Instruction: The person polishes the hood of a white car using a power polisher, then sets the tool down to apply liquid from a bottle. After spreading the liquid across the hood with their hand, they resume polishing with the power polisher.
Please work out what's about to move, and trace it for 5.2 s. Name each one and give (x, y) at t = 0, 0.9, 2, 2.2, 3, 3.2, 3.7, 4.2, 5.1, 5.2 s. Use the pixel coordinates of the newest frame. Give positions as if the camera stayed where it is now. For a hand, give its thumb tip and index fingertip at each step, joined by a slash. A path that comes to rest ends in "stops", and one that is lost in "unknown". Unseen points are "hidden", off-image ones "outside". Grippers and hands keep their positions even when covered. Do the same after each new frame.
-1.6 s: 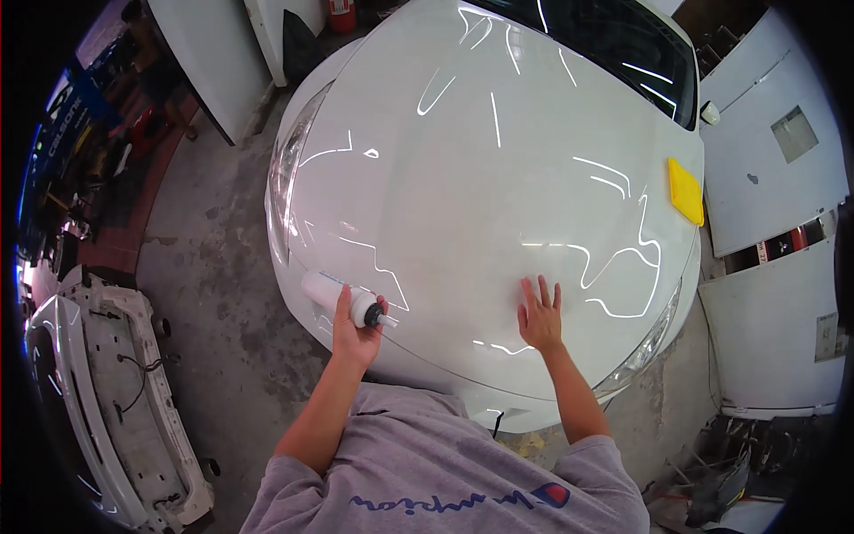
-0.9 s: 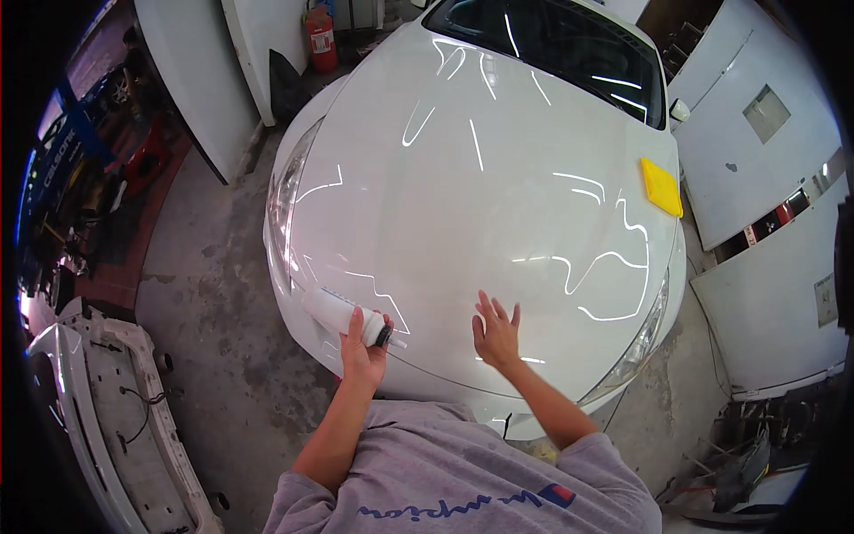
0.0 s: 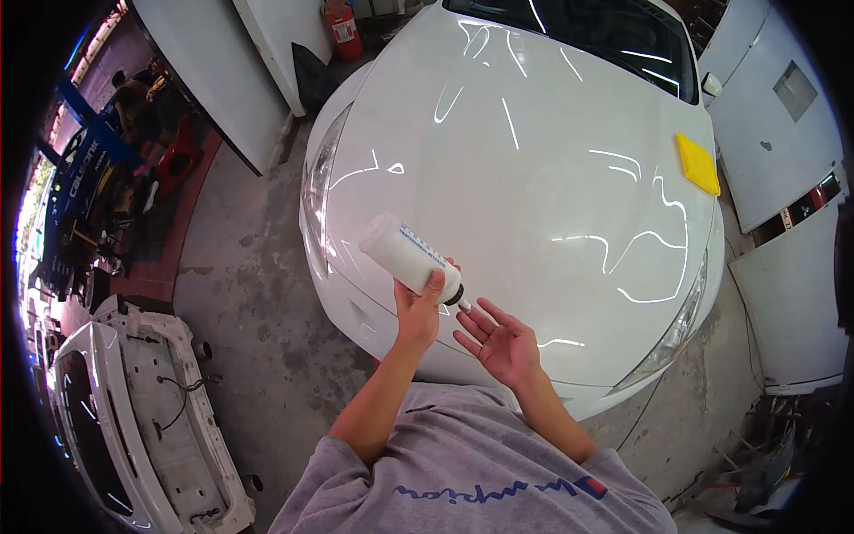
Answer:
white squeeze bottle with black cap: (411, 260) (317, 308) (329, 299) (349, 288) (390, 275) (371, 283) (352, 301) (403, 282) (397, 269) (394, 272)
left hand: (437, 270)/(428, 253) (322, 302)/(335, 305) (332, 293)/(346, 290) (355, 285)/(365, 280) (406, 279)/(402, 264) (377, 277)/(385, 274) (359, 295)/(365, 293) (412, 283)/(406, 276) (416, 275)/(406, 263) (408, 275)/(403, 265)
right hand: (502, 310)/(481, 297) (555, 167)/(576, 153) (538, 293)/(552, 268) (500, 302)/(508, 290) (493, 316)/(476, 307) (538, 281)/(538, 267) (559, 268)/(574, 246) (485, 323)/(477, 319) (494, 316)/(481, 311) (507, 303)/(493, 296)

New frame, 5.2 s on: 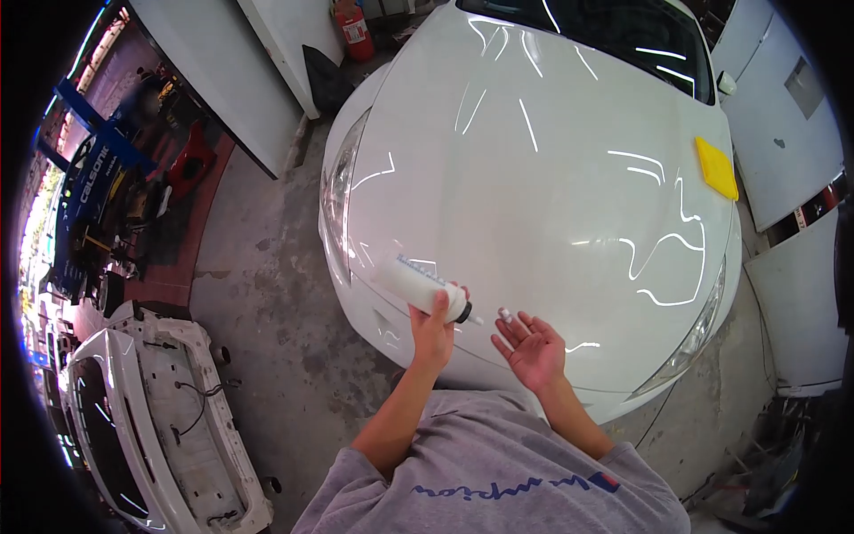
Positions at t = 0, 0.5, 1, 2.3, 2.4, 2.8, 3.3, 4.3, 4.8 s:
white squeeze bottle with black cap: (423, 288) (400, 306) (388, 299) (426, 317) (425, 314) (423, 315) (412, 323) (434, 304) (437, 302)
left hand: (439, 292)/(432, 281) (415, 305)/(410, 300) (404, 299)/(398, 296) (437, 324)/(434, 310) (439, 322)/(435, 306) (438, 324)/(433, 308) (425, 325)/(422, 313) (446, 309)/(441, 300) (456, 311)/(447, 296)
right hand: (535, 317)/(521, 310) (586, 188)/(597, 163) (553, 212)/(551, 183) (507, 354)/(492, 345) (505, 356)/(489, 347) (505, 359)/(490, 350) (566, 284)/(577, 255) (525, 332)/(524, 318) (520, 341)/(501, 337)

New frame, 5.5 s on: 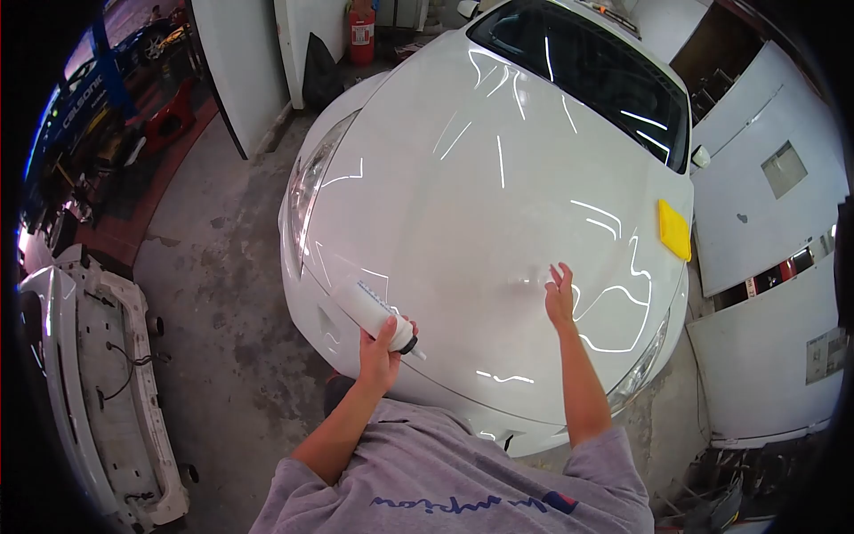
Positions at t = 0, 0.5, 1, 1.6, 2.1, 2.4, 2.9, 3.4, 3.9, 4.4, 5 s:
white squeeze bottle with black cap: (378, 318) (385, 313) (392, 308) (388, 314) (397, 313) (403, 318) (359, 361) (302, 377) (238, 410) (225, 412) (234, 433)
right hand: (549, 283)/(557, 264) (546, 271)/(549, 247) (548, 300)/(560, 274) (581, 266)/(580, 232) (559, 327)/(557, 290) (518, 360)/(516, 327) (493, 355)/(504, 323) (461, 409)/(492, 396) outside (377, 518)/(404, 522) outside

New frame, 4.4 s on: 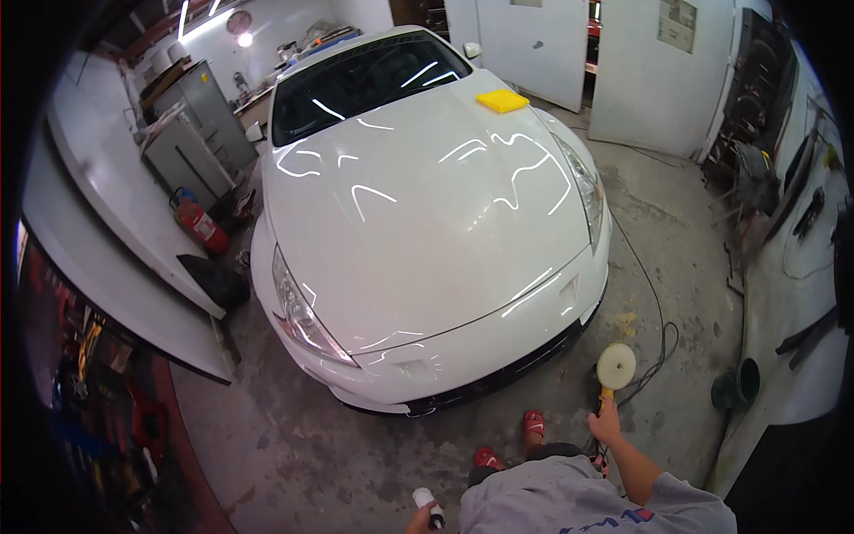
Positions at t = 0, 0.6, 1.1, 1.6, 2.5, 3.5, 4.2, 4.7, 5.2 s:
white squeeze bottle with black cap: (427, 506) (453, 517) (454, 490) (523, 426) (582, 367) (588, 358) stops
yellow power polisher with wool pad: (612, 378) (612, 378) (612, 378) (612, 378) (612, 378) (627, 378) (632, 339) (541, 271) (482, 255)
left hand: (436, 491)/(438, 498) (463, 509)/(463, 517) (461, 486)/(459, 494) (533, 431)/(517, 440) (584, 367)/(573, 367) (599, 389)/(590, 373) (639, 349)/(634, 343) (529, 306)/(520, 302) (435, 270)/(420, 257)
right hand: (593, 418)/(607, 398) (621, 449)/(635, 430) (635, 449)/(648, 431) (637, 424)/(650, 406) (604, 399)/(616, 390) (624, 394)/(610, 394) (649, 378)/(628, 381) (514, 299)/(512, 285) (524, 332)/(523, 322)

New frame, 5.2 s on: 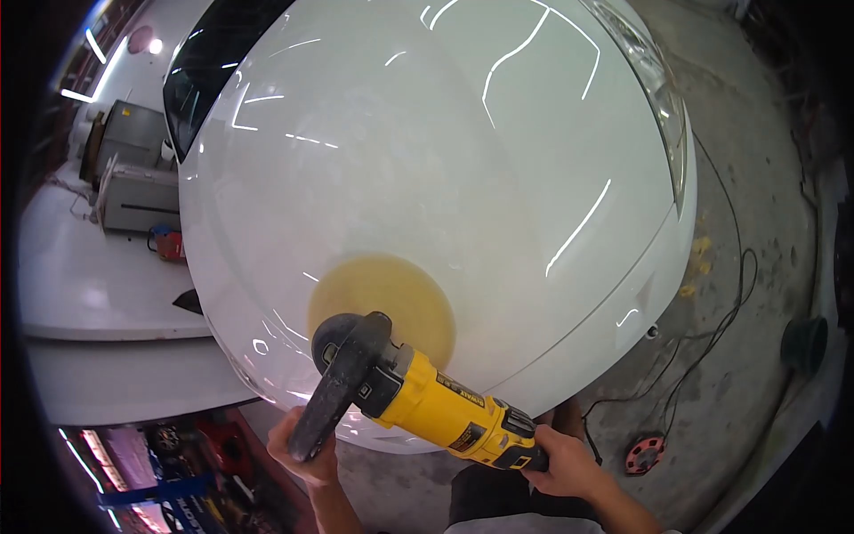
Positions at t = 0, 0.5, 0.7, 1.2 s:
yellow power polisher with wool pad: (407, 384) (423, 365) (423, 352) (424, 271)
left hand: (329, 423)/(294, 410) (368, 446)/(336, 414) (327, 437)/(331, 419) (259, 331)/(279, 328)
right hand: (523, 471)/(527, 442) (534, 469)/(532, 440) (547, 459)/(542, 426) (542, 431)/(540, 391)

